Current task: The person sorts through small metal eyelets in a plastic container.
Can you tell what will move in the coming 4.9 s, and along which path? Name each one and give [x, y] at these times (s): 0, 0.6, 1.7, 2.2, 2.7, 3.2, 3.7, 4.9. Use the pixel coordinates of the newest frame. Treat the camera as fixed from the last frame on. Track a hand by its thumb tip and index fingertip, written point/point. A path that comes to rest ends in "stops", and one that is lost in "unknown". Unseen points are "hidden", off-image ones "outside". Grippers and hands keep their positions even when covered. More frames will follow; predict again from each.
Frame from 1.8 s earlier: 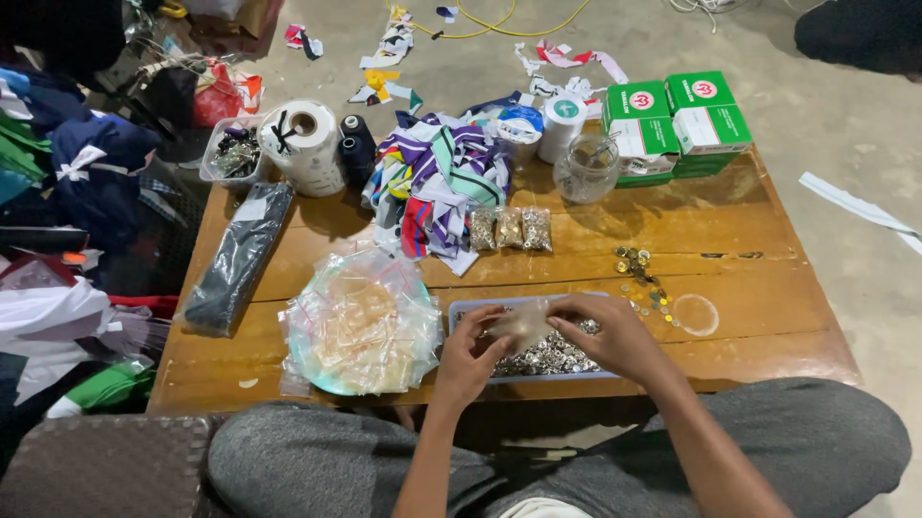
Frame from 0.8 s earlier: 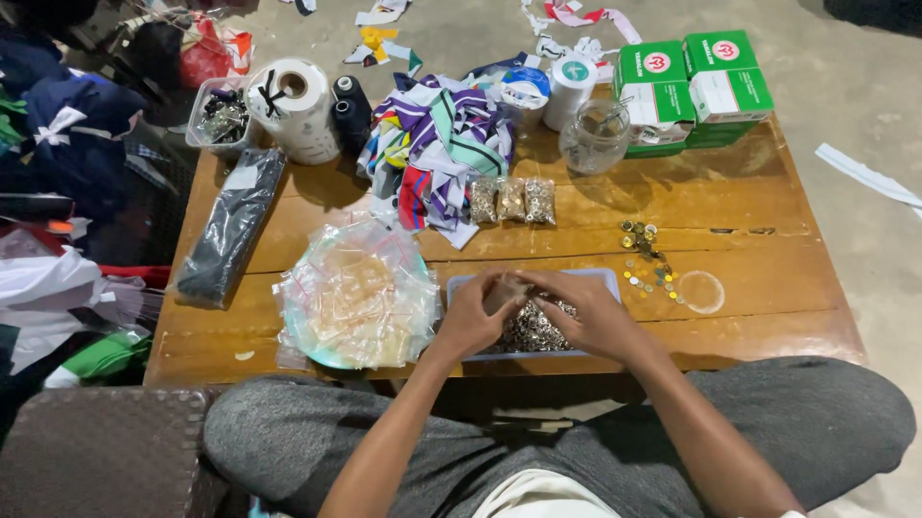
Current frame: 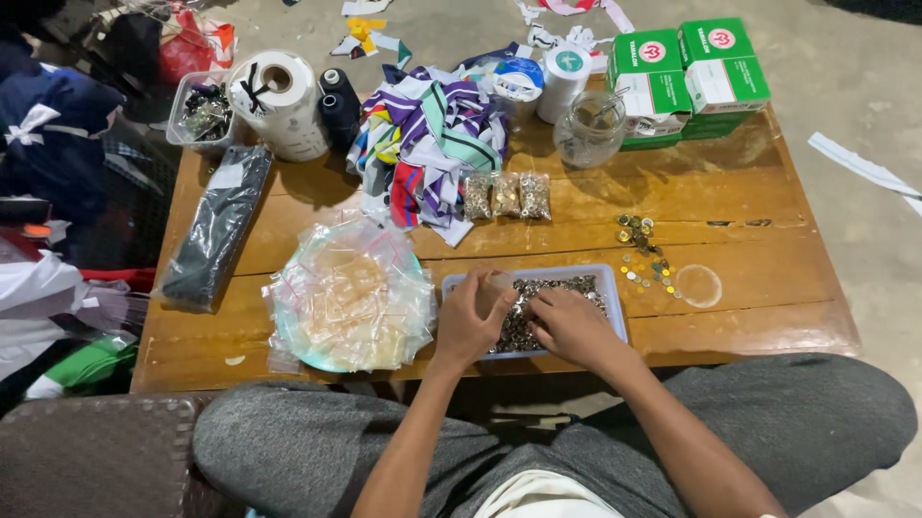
small clear zip bag: [494, 295] [486, 291] [503, 300] [508, 301] [512, 303] [509, 299] [519, 305] [526, 305]
left hand: [517, 291]/[498, 270] [508, 282]/[495, 286] [527, 305]/[514, 284] [531, 310]/[516, 285] [536, 316]/[520, 286] [531, 310]/[517, 283] [539, 319]/[522, 288] [540, 326]/[526, 287]
right hand: [533, 328]/[531, 314] [552, 306]/[537, 295] [542, 301]/[535, 293] [553, 312]/[549, 302] [539, 308]/[535, 300] [544, 300]/[536, 282] [543, 302]/[531, 285] [545, 290]/[541, 276]

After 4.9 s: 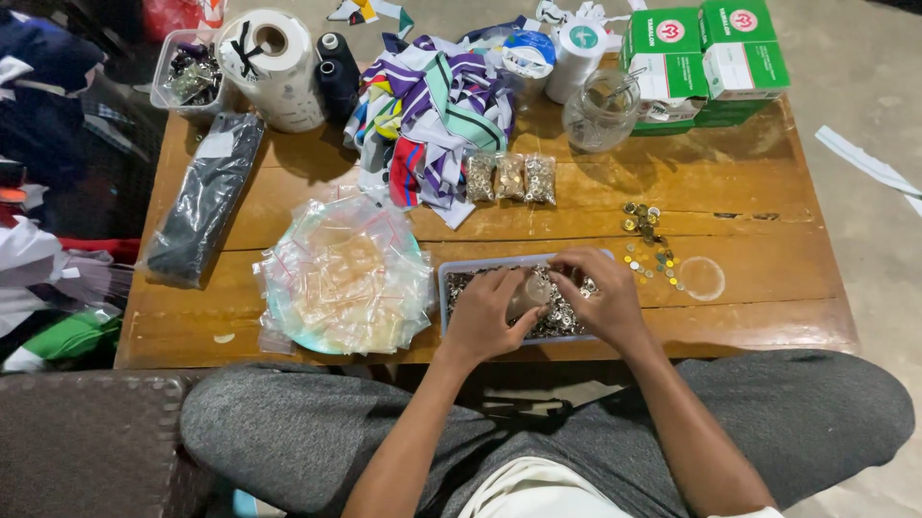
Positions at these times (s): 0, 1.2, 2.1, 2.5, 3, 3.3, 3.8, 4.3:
small clear zip bag: [530, 292] [493, 275] [499, 280] [502, 280] [497, 279] [500, 277] [517, 287] [503, 283]
left hand: [544, 314]/[531, 273] [511, 274]/[500, 255] [524, 284]/[509, 264] [527, 285]/[511, 259] [518, 279]/[506, 259] [521, 276]/[511, 265] [537, 297]/[526, 272] [519, 282]/[518, 275]
right hand: [550, 277]/[547, 262] [554, 301]/[531, 284] [548, 297]/[530, 276] [545, 285]/[537, 277] [547, 292]/[541, 279] [543, 307]/[538, 295] [543, 281]/[537, 273] [556, 328]/[553, 320]

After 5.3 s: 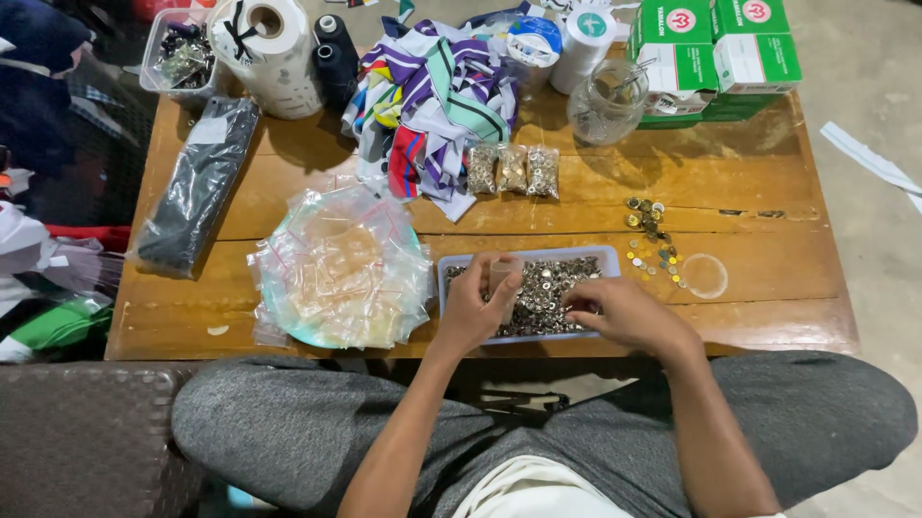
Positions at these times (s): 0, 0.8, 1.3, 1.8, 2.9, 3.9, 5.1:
small clear zip bag: [504, 279] [506, 278] [515, 284] [526, 291] [499, 277] [503, 279] [492, 273]
left hand: [521, 279]/[513, 264] [532, 288]/[514, 262] [539, 303]/[523, 268] [546, 315]/[533, 268] [522, 282]/[512, 264] [524, 285]/[517, 269] [513, 273]/[504, 261]
right hand: [570, 320]/[566, 308] [549, 314]/[544, 301] [552, 292]/[550, 285] [555, 286]/[549, 278] [549, 285]/[543, 275] [556, 279]/[545, 266] [523, 306]/[518, 291]

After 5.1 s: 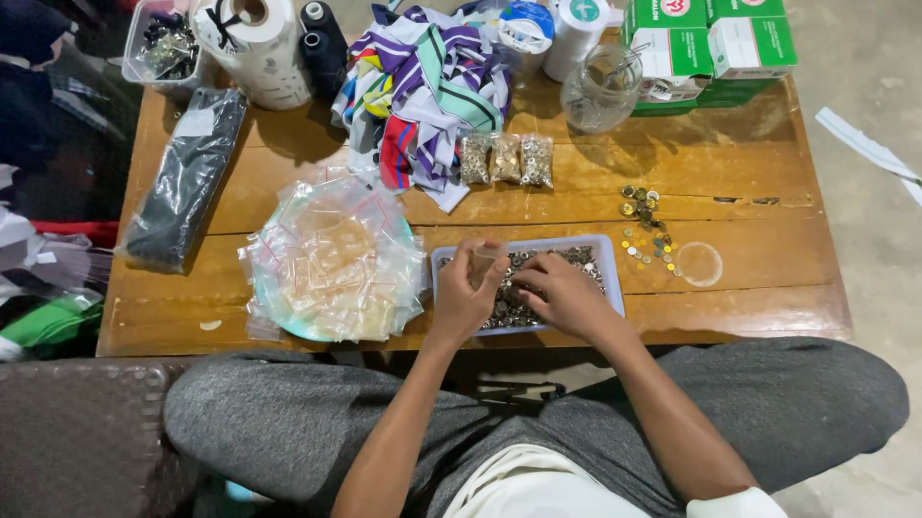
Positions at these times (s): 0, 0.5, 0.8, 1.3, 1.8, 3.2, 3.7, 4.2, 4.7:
small clear zip bag: [487, 263] [492, 266] [506, 273] [502, 269] [496, 270] [517, 282] [492, 268] stops
left hand: [508, 262]/[499, 251] [516, 264]/[503, 252] [532, 282]/[515, 257] [523, 274]/[516, 257] [522, 269]/[513, 255] [532, 299]/[521, 266] [517, 268]/[502, 254] [521, 268]/[508, 256] [521, 271]/[509, 257]
right hand: [519, 296]/[514, 281] [513, 301]/[516, 290] [544, 258]/[543, 250] [541, 260]/[535, 251] [525, 286]/[521, 278] [537, 278]/[528, 259] [530, 277]/[523, 261] stops

